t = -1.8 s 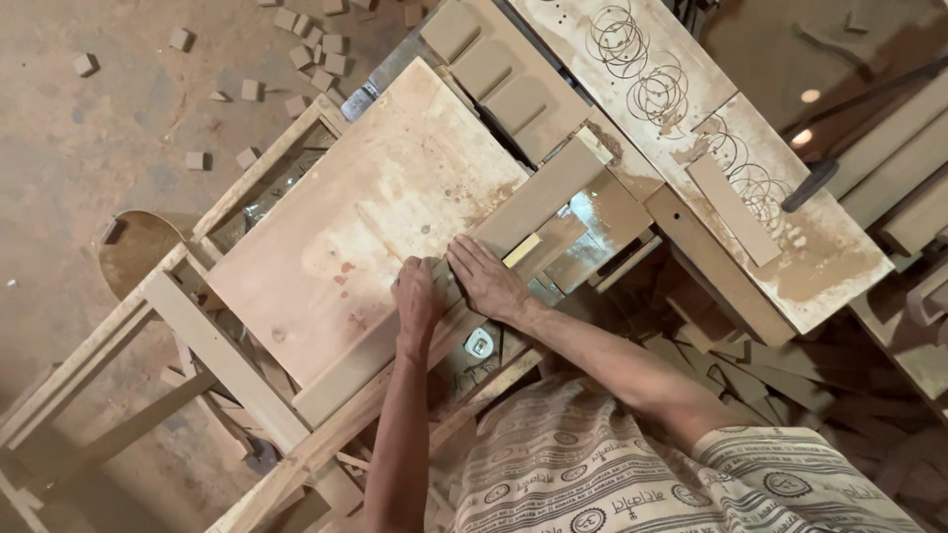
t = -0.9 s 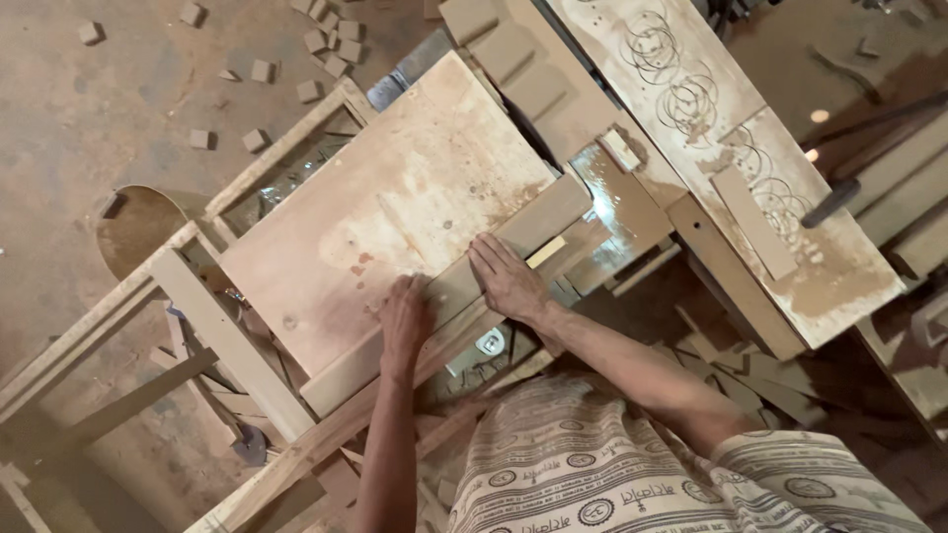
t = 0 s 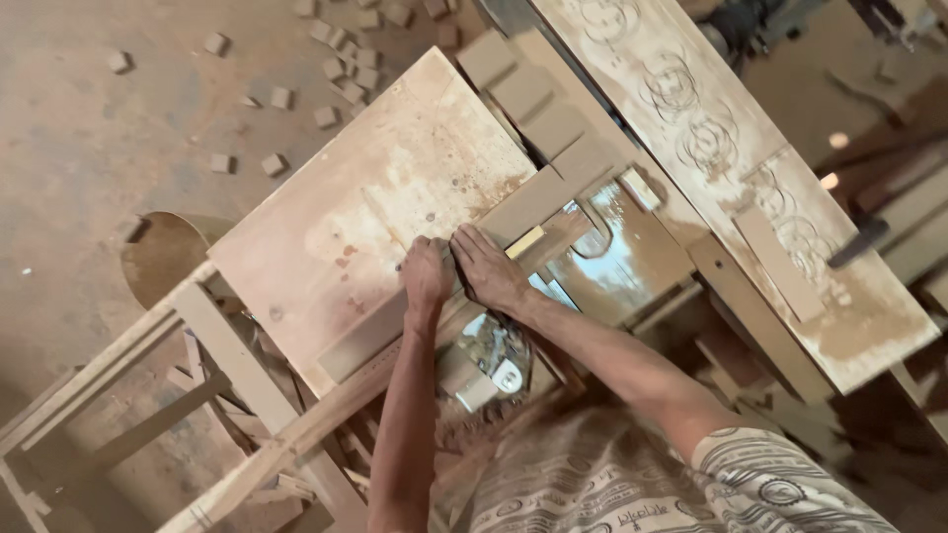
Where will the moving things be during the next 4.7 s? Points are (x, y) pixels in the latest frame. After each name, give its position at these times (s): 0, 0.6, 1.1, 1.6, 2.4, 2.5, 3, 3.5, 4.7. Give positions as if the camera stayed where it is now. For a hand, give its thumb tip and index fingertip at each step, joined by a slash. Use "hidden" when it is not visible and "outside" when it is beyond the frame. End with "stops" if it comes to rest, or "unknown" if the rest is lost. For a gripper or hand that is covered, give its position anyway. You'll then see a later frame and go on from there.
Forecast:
plywood saw sled with wooden fence: (375, 222) (410, 264) (405, 264) (356, 204) (407, 267) (408, 267) (365, 210) (408, 265) (356, 204)
short wooden strip: (441, 277) (478, 315) (514, 288) (440, 238) (530, 277) (533, 274) (470, 235) (517, 289) (474, 204)
left hand: (447, 249)/(443, 240) (464, 318)/(455, 302) (482, 291)/(482, 279) (435, 215)/(433, 211) (479, 297)/(477, 285) (482, 289)/(481, 282) (438, 229)/(440, 225) (472, 312)/(463, 295) (439, 210)/(439, 208)
right hand: (466, 267)/(452, 235) (505, 307)/(489, 277) (504, 316)/(490, 279) (446, 245)/(431, 209) (505, 315)/(488, 283) (504, 316)/(488, 283) (457, 262)/(440, 223) (502, 309)/(485, 280) (450, 244)/(434, 204)

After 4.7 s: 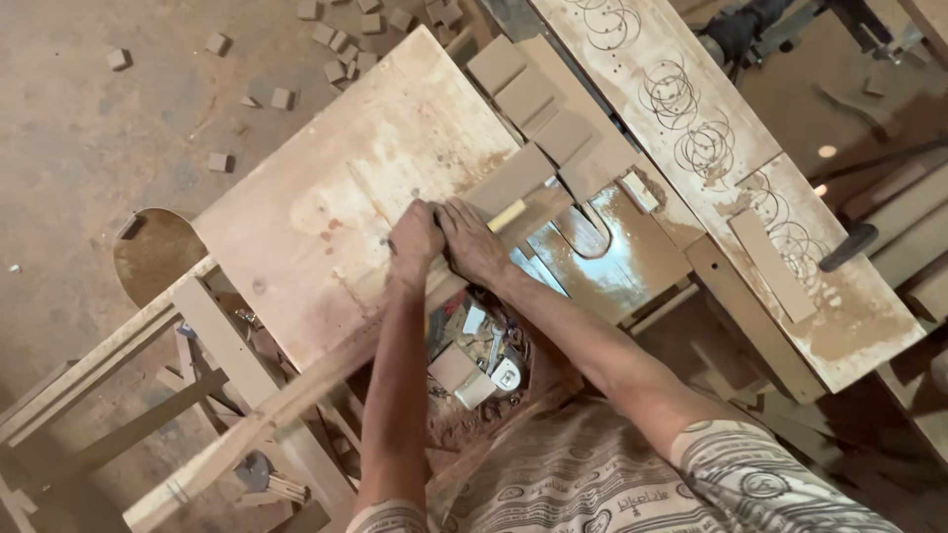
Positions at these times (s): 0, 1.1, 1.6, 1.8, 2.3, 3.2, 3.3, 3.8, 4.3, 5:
plywood saw sled with wooden fence: (360, 200) (410, 256) (368, 205) (397, 249) (414, 265) (358, 196) (354, 194) (411, 263) stops
short wooden strip: (477, 203) (562, 248) (497, 199) (531, 249) (584, 238) (505, 176) (505, 172) (564, 252) (598, 227) (606, 228)
left hand: (442, 208)/(442, 207) (483, 265)/(486, 272) (445, 198)/(446, 203) (476, 245)/(479, 247) (546, 268)/(537, 244) (497, 195)/(487, 173) (493, 189)/(483, 166) (538, 283)/(534, 246) (564, 263)/(562, 230) (575, 266)/(566, 235)
right hand: (452, 242)/(437, 201) (500, 324)/(490, 277) (454, 256)/(442, 203) (486, 299)/(480, 258) (524, 340)/(521, 319) (514, 221)/(522, 242) (511, 214)/(518, 236) (572, 299)/(575, 323) (570, 302)/(575, 325) (571, 308)/(575, 331)

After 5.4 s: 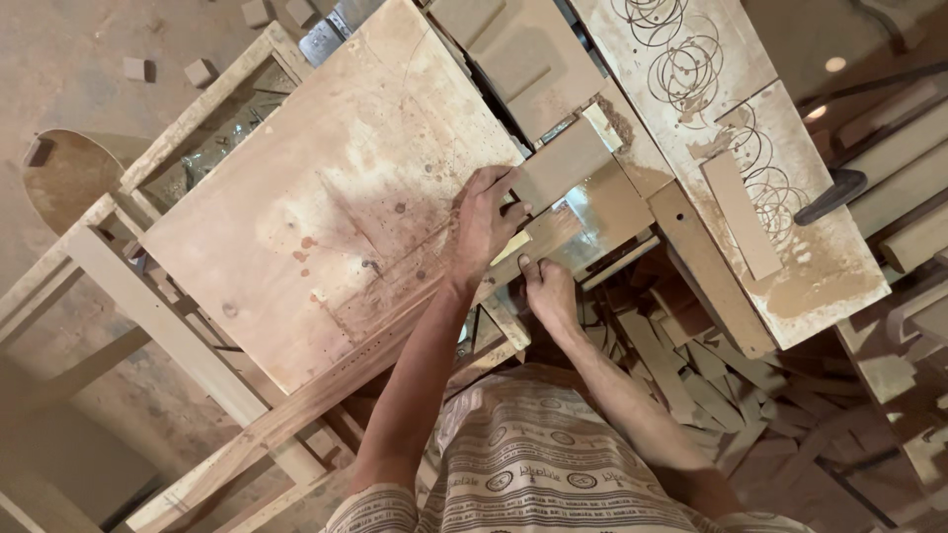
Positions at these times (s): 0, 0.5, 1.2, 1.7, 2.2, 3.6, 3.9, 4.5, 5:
plywood saw sled with wooden fence: (338, 197) (326, 183) (259, 118) (251, 124) (255, 124) (269, 128) (287, 138) (316, 174) (316, 174)
short wooden strip: (560, 166) (548, 152) (465, 79) (446, 75) (416, 89) (356, 209) (379, 223) (454, 290) (856, 236)
thin flat wooden push stick: (742, 215) (742, 215) (742, 215) (742, 215) (738, 206) outside outside (756, 194) (760, 206)
left hand: (527, 208)/(516, 171) (515, 192)/(506, 155) (465, 97)/(449, 55) (447, 74)/(432, 38) (401, 104)/(386, 63) (339, 204)/(323, 178) (364, 222)/(351, 199) (440, 286)/(438, 256) (758, 310)/(752, 265)
right hand: (522, 257)/(528, 285) (512, 242)/(518, 267) (455, 151)/(461, 183) (451, 152)/(460, 188) (695, 220)/(707, 218) outside outside (780, 248)/(800, 233) (832, 260)/(848, 228)

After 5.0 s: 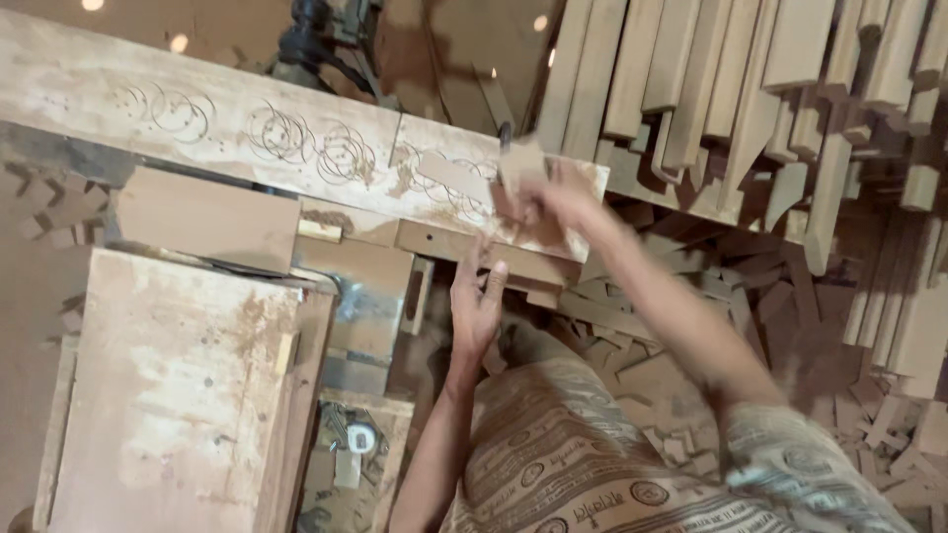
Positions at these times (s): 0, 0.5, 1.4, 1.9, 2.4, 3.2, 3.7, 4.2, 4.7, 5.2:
long wooden plank: hidden hidden hidden hidden (542, 301) (511, 347) (489, 492) (489, 508) (449, 512) outside
left hand: (501, 266)/(481, 237) (535, 310)/(520, 300) (549, 294)/(531, 291) (550, 277)/(521, 271) (576, 264)/(537, 246) (509, 428)/(480, 411) outside outside outside outside
right hand: (516, 195)/(520, 162) (627, 236)/(627, 231) (582, 309)/(580, 316) (571, 305)/(577, 303) (605, 332)/(603, 332) (542, 349)/(549, 355) (465, 420)/(472, 407) outside (436, 492)/(414, 506) (305, 465)/(293, 447)

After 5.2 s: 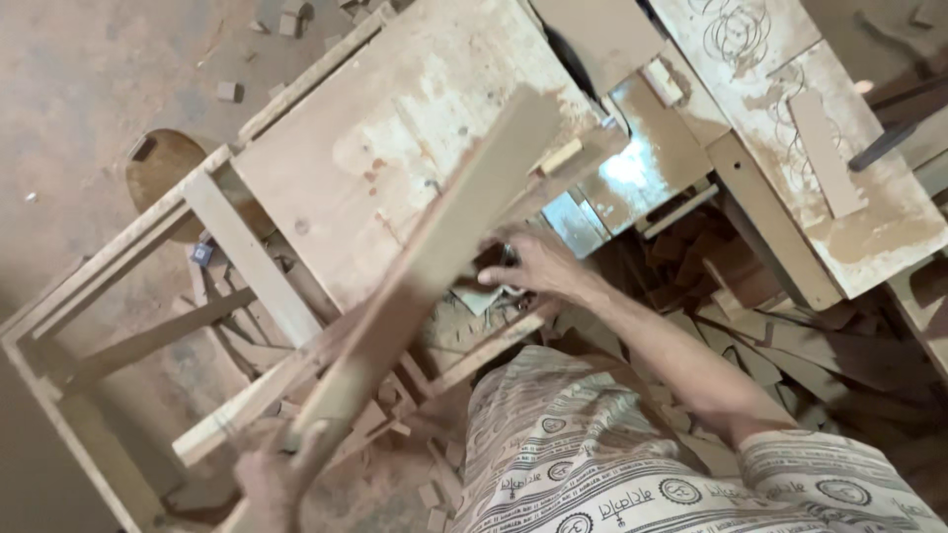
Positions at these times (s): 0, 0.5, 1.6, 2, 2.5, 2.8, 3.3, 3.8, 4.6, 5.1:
plywood saw sled with wooden fence: (407, 148) (407, 132) (432, 159) (418, 152) stops
long wooden plank: (388, 318) (363, 273) (364, 291) (368, 296) (367, 286) (365, 292) (363, 306) (368, 318) (371, 291) (372, 275)
left hand: (325, 425)/(294, 413) (312, 312)/(291, 323) (321, 317)/(301, 322) (323, 323)/(303, 324) (314, 319)/(293, 321) (315, 324)/(293, 320) (318, 330)/(297, 330) (309, 348)/(292, 341) (315, 318)/(298, 325) (314, 309)/(299, 312)
right hand: (497, 269)/(491, 248) (553, 192)/(549, 171) (516, 267)/(512, 238) (527, 219)/(541, 192) (534, 216)/(546, 188) (527, 213)/(555, 182) (493, 226)/(505, 187) (488, 225)/(512, 185) (506, 201)/(547, 164) (520, 211)/(549, 170)

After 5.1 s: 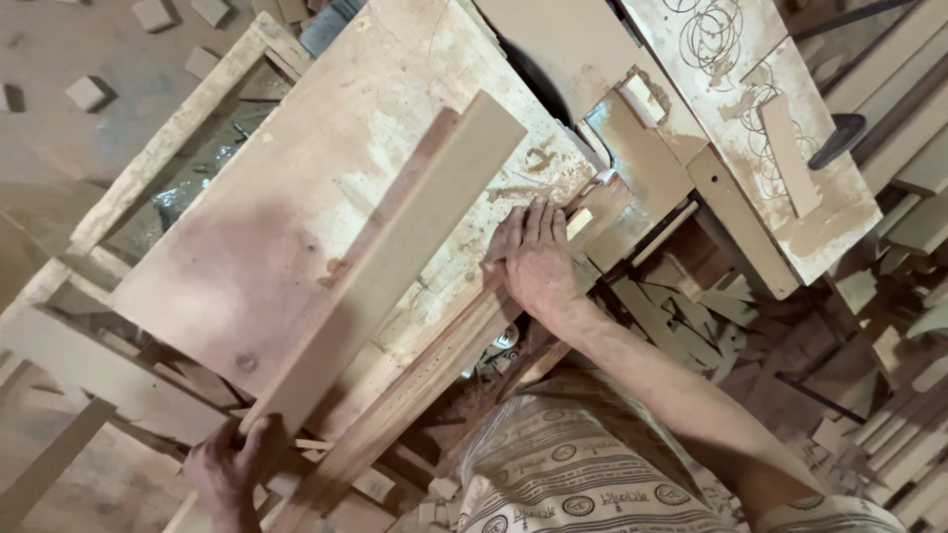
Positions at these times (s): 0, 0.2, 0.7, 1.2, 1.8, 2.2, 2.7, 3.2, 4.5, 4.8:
long wooden plank: (323, 348) (316, 357) (355, 372) (358, 380) (359, 391) (354, 385) (292, 349) (279, 334) stops
left hand: (267, 418)/(245, 422) (271, 415)/(246, 420) (303, 417)/(278, 413) (313, 415)/(286, 416) (322, 419)/(284, 419) (313, 421)/(274, 418) (246, 402)/(216, 415) (246, 377)/(239, 377) (516, 245)/(519, 202) (515, 248)/(508, 203)
right hand: (499, 260)/(523, 207) (492, 280)/(518, 233) (461, 291)/(451, 232) (462, 310)/(455, 235) (457, 306)/(463, 231) (455, 303)/(458, 231) (517, 301)/(522, 261) (450, 269)/(488, 207) (536, 343)/(527, 313) (545, 338)/(530, 312)

